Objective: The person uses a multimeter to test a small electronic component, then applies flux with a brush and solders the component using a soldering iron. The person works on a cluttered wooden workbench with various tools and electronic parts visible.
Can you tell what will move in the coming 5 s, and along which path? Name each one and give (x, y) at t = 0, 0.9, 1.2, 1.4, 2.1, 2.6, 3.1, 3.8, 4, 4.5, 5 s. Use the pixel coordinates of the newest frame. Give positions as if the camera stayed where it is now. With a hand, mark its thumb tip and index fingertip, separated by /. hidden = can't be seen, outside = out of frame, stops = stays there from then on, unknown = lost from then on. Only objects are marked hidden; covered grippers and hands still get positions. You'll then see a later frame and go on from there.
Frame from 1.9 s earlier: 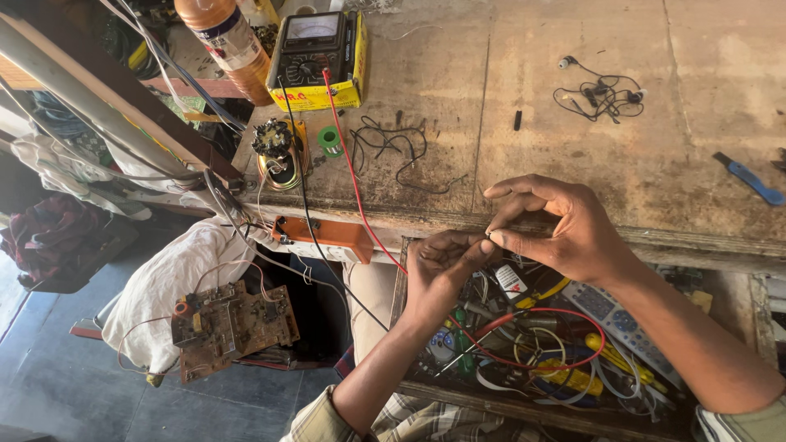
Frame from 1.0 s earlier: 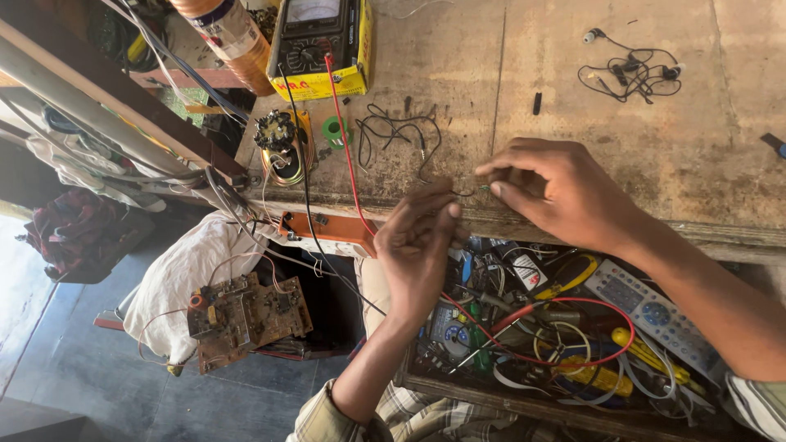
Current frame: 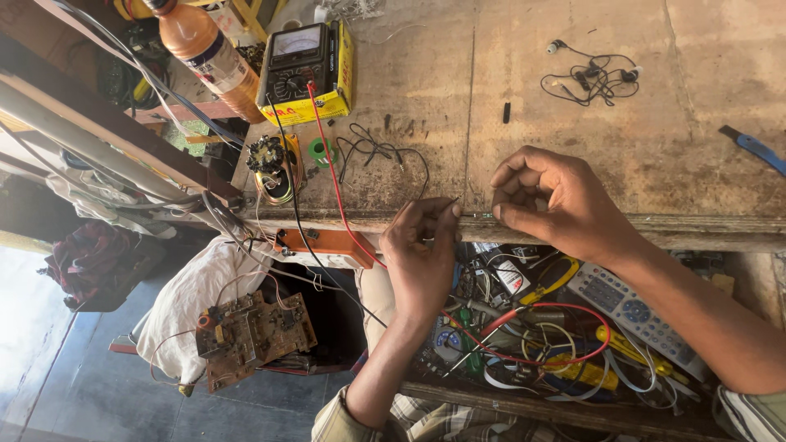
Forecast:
small metal electronic component: hidden hidden hidden (482, 238) (492, 251) (487, 247) (484, 251) (495, 256) (493, 257) stops
left hand: (454, 209)/(450, 205) (449, 224)/(450, 217) (463, 239)/(466, 233) (471, 249)/(477, 245) (477, 263)/(491, 259) (473, 260)/(488, 262) (472, 261)/(486, 266) (484, 266)/(499, 264) (483, 268)/(496, 263) (483, 264)/(488, 256) (480, 265)/(490, 260)
right hand: (495, 215)/(494, 191) (496, 197)/(491, 180) (500, 198)/(495, 181) (515, 231)/(513, 203) (510, 242)/(505, 213) (499, 257)/(497, 236) (519, 238)/(515, 226) (510, 257)/(507, 237) (509, 258)/(509, 237) (505, 261)/(515, 236) (502, 263)/(513, 238)

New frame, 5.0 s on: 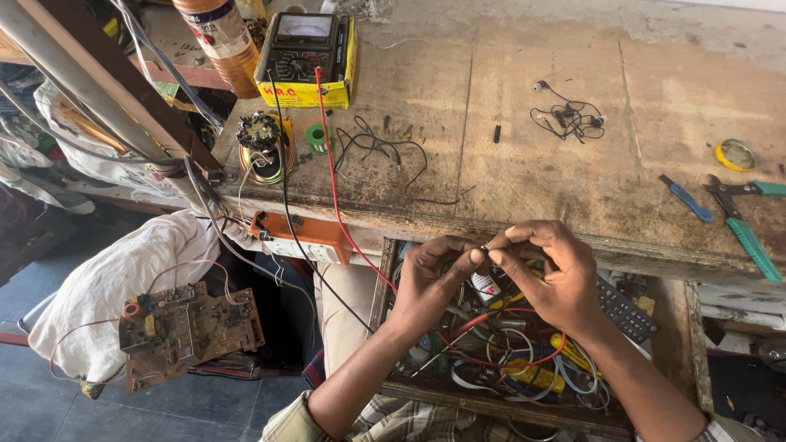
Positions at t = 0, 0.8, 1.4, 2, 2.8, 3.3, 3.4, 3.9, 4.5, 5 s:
left hand: (477, 258)/(482, 255) (481, 263)/(486, 254) (481, 263)/(485, 253) (481, 261)/(485, 254) (482, 261)/(482, 253) (484, 265)/(486, 254) (484, 264)/(486, 254) (485, 265)/(487, 253) (480, 264)/(480, 258) (478, 274)/(475, 274)
right hand: (498, 256)/(511, 234) (501, 254)/(510, 225) (505, 254)/(518, 226) (500, 261)/(511, 231) (512, 252)/(516, 224) (500, 255)/(505, 224) (500, 256)/(505, 224) (499, 257)/(510, 231) (506, 251)/(505, 224) (499, 264)/(495, 239)

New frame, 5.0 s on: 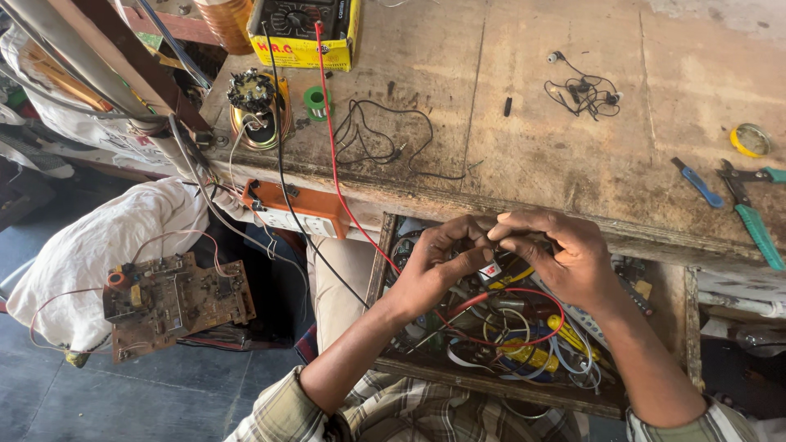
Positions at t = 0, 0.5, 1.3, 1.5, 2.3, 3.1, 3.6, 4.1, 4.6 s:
small metal electronic component: (491, 242) (494, 245) (490, 230) (490, 230) (493, 234) (498, 228) (502, 225) (498, 226) (494, 219)
left hand: (486, 256)/(482, 256) (489, 255)/(484, 257) (484, 241)/(478, 242) (485, 242)/(477, 243) (488, 244)/(480, 242) (484, 242)/(477, 243) (496, 233)/(494, 231) (492, 234)/(493, 227) (487, 229)/(489, 222)
right hand: (507, 245)/(505, 220) (504, 251)/(509, 228) (514, 231)/(524, 206) (513, 234)/(522, 205) (504, 237)/(525, 213) (532, 220)/(545, 197) outside outside (744, 134)/outside

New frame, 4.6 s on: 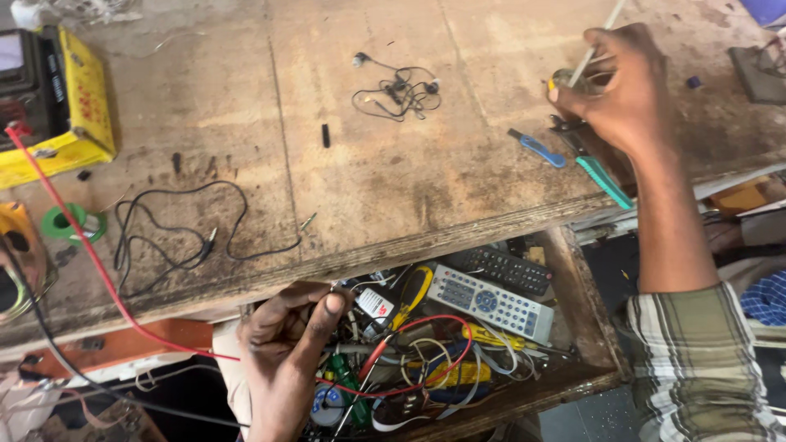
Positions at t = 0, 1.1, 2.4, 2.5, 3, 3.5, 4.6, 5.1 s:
small metal electronic component: (339, 286) (448, 240) (447, 241) (446, 240) (446, 239) (429, 244) (347, 274) (350, 277)
round yellow flux tin: (562, 86) (442, 210) (446, 211) (445, 211) (445, 209) (434, 212) stops
metal tweezers: (596, 44) (518, 182) (499, 205) (503, 204) (516, 192) (544, 200) (436, 271) (427, 282)
left hand: (334, 303)/(336, 291) (441, 252)/(444, 247) (442, 252)/(443, 251) (442, 253)/(442, 251) (442, 251)/(445, 249) (427, 258)/(429, 254) (349, 290)/(357, 285) (349, 292)/(359, 285)
right hand: (554, 93)/(587, 44) (484, 191)/(488, 179) (476, 198)/(472, 194) (481, 195)/(475, 195) (484, 194)/(486, 191) (512, 208)/(512, 196) (431, 281)/(431, 264) (419, 290)/(418, 278)

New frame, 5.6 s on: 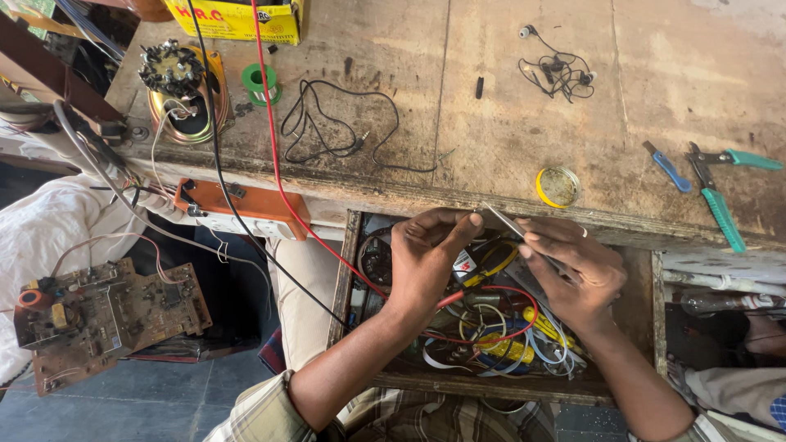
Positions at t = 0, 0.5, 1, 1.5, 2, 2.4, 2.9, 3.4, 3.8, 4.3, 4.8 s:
metal tweezers: (526, 236) (531, 239) (536, 239) (531, 236) (545, 229) (541, 224) (540, 225) (540, 228) (533, 232) stops
right hand: (523, 246)/(530, 236) (527, 245)/(536, 230) (531, 242)/(538, 227) (528, 241)/(531, 226) (546, 227)/(537, 216) (551, 223)/(535, 214) (547, 223)/(533, 216) (539, 236)/(541, 220) (530, 240)/(534, 228) stops

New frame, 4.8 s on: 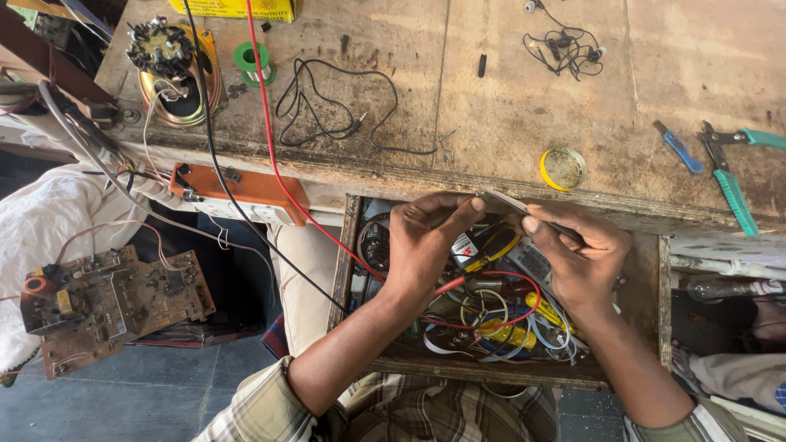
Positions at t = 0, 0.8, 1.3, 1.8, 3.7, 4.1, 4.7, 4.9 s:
small metal electronic component: (479, 193) (477, 193) (476, 192) (476, 192) (438, 236) (456, 203) (466, 194) (471, 194)
metal tweezers: (536, 215) (537, 215) (531, 213) (531, 212) (684, 128) stops
green solder wire spool: (254, 63) (254, 63) (254, 63) (254, 63) (254, 63) (254, 63) (268, 54) (336, 6)
left hand: (477, 207)/(480, 203) (476, 205)/(478, 201) (476, 206)/(479, 201) (476, 206)/(477, 202) (431, 249)/(434, 242) (453, 221)/(455, 214) (463, 206)/(468, 202) (468, 209)/(469, 199)

